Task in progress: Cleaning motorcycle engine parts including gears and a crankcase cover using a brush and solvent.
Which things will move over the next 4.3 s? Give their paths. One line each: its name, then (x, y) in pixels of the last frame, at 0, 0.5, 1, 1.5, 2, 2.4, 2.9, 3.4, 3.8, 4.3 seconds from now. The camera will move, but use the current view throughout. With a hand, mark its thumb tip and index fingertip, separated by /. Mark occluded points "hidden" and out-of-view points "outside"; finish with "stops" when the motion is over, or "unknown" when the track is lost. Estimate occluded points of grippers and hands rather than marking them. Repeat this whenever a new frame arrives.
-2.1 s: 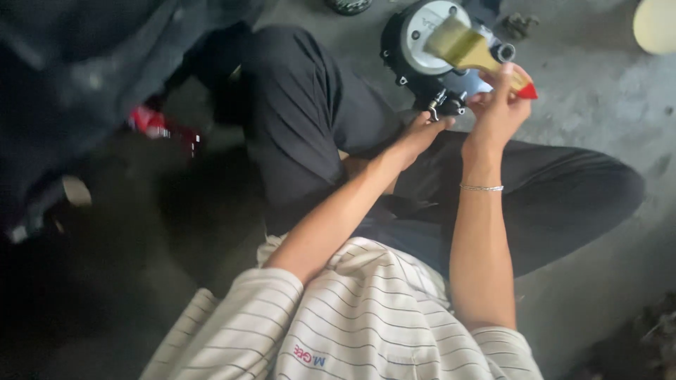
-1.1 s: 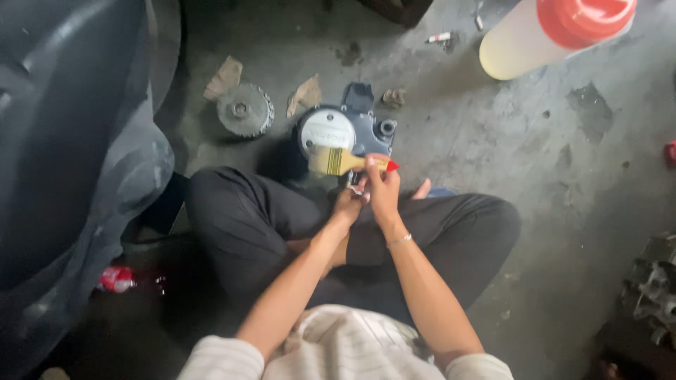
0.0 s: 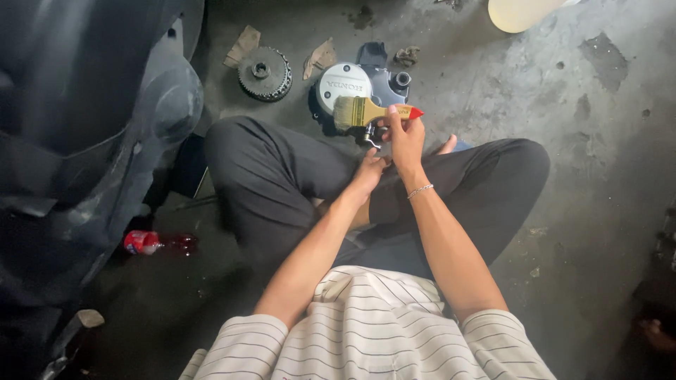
wooden paintbrush with red handle tip: (377, 112) (379, 110) (379, 108) (377, 107) (368, 109) (361, 115) (315, 126) (385, 85) (377, 95) (383, 78)
left hand: (388, 158)/(379, 147) (394, 167)/(384, 146) (407, 170)/(401, 151) (410, 177)/(403, 161) (404, 175)/(402, 155) (396, 174)/(395, 156) (368, 149)/(368, 142) (373, 130)/(372, 122) (387, 140)/(384, 132) (383, 146)/(371, 123)
right hand: (392, 108)/(388, 109) (395, 105)/(394, 103) (395, 101)/(392, 99) (393, 101)/(389, 100) (385, 103)/(380, 101) (380, 111)/(373, 107) (337, 121)/(333, 116) (407, 84)/(399, 82) (397, 87)/(392, 87) (403, 69)/(397, 72)

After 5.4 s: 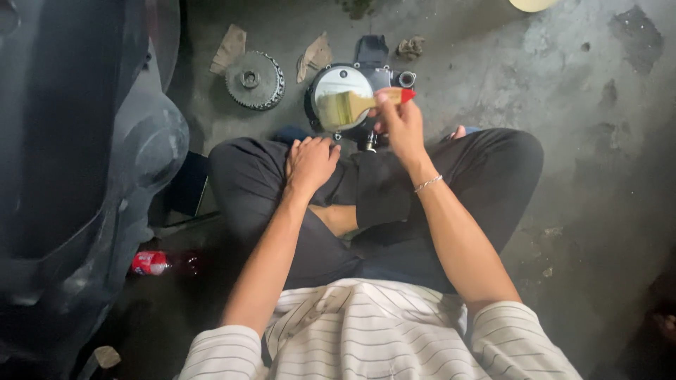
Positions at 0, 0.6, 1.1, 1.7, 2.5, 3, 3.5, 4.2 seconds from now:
wooden paintbrush with red handle tip: (365, 103) (383, 104) (363, 108) (373, 105) (370, 103) (362, 106) (362, 91) (363, 104)

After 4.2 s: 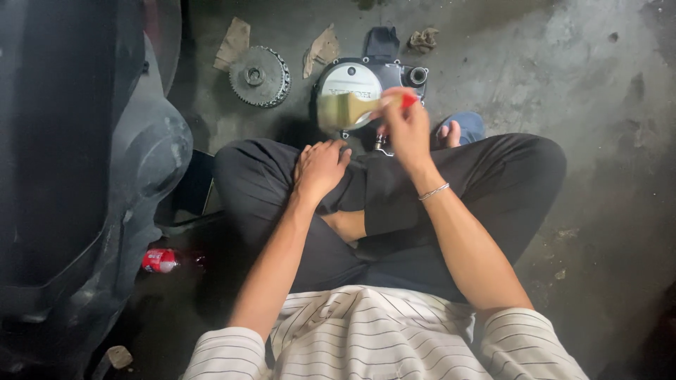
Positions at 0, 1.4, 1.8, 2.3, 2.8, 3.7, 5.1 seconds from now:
wooden paintbrush with red handle tip: (368, 106) (419, 88) (446, 79) (428, 92) (399, 114) (432, 102) (427, 114)
right hand: (390, 98)/(386, 92) (419, 84)/(428, 82) (440, 74)/(444, 72) (434, 82)/(441, 81) (397, 105)/(415, 106) (429, 94)/(439, 95) (430, 107)/(431, 100)

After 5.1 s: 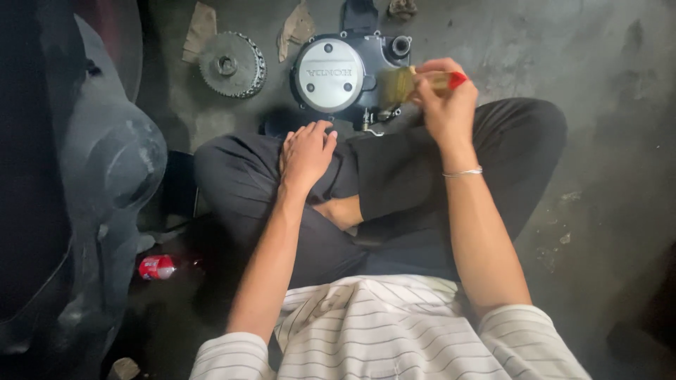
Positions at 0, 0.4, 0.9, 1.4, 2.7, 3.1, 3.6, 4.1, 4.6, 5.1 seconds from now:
wooden paintbrush with red handle tip: (419, 82) (430, 80) (415, 83) (399, 93) (421, 75) (392, 54) (388, 53) (417, 52) (416, 9) (400, 23)
right hand: (422, 74)/(423, 66) (425, 71)/(428, 67) (415, 71)/(419, 64) (391, 92)/(405, 86) (424, 69)/(426, 60) (393, 62)/(392, 54) (385, 68)/(385, 53) (421, 72)/(415, 58) (418, 4)/(414, 2) (414, 6)/(421, 0)

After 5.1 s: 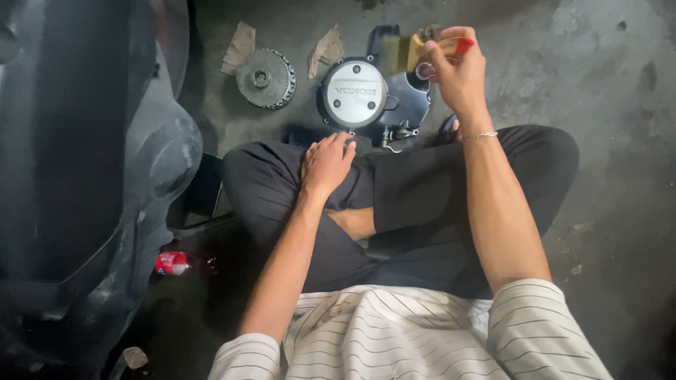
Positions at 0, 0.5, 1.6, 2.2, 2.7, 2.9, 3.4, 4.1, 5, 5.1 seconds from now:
wooden paintbrush with red handle tip: (425, 51) (467, 41) (450, 43) (498, 25) (462, 47) (453, 38) (470, 36) (493, 50) (482, 38) (473, 28)
right hand: (439, 36)/(446, 32) (481, 18)/(485, 21) (463, 28)/(474, 21) (494, 18)/(504, 12) (481, 22)/(494, 19) (483, 22)/(495, 19) (488, 21)/(495, 22) (510, 20)/(519, 22) (512, 15)/(521, 28) (513, 16)/(520, 28)

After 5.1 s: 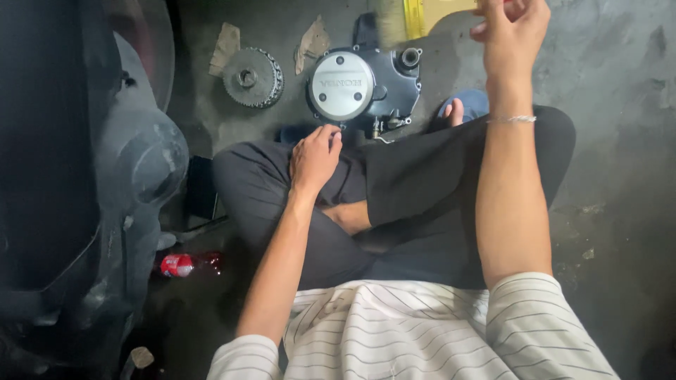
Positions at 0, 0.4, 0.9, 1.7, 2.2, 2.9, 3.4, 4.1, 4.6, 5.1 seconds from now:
wooden paintbrush with red handle tip: (449, 6) (492, 8) (420, 49) (368, 66) (407, 91) (400, 76) (414, 74) (438, 72) (421, 70) (439, 76)
left hand: (338, 134)/(336, 131) (338, 133)/(337, 130) (338, 133)/(336, 130) (334, 138)/(333, 133) (335, 149)/(335, 142) (348, 180)/(346, 169) (355, 194)/(351, 180) (381, 179)/(375, 164) (379, 176)/(373, 161) (379, 174)/(374, 158)
right hand: outside/(499, 0) outside/(499, 1) (445, 26)/(469, 29) (370, 78)/(379, 62) (413, 92)/(415, 81) (403, 73)/(403, 64) unknown

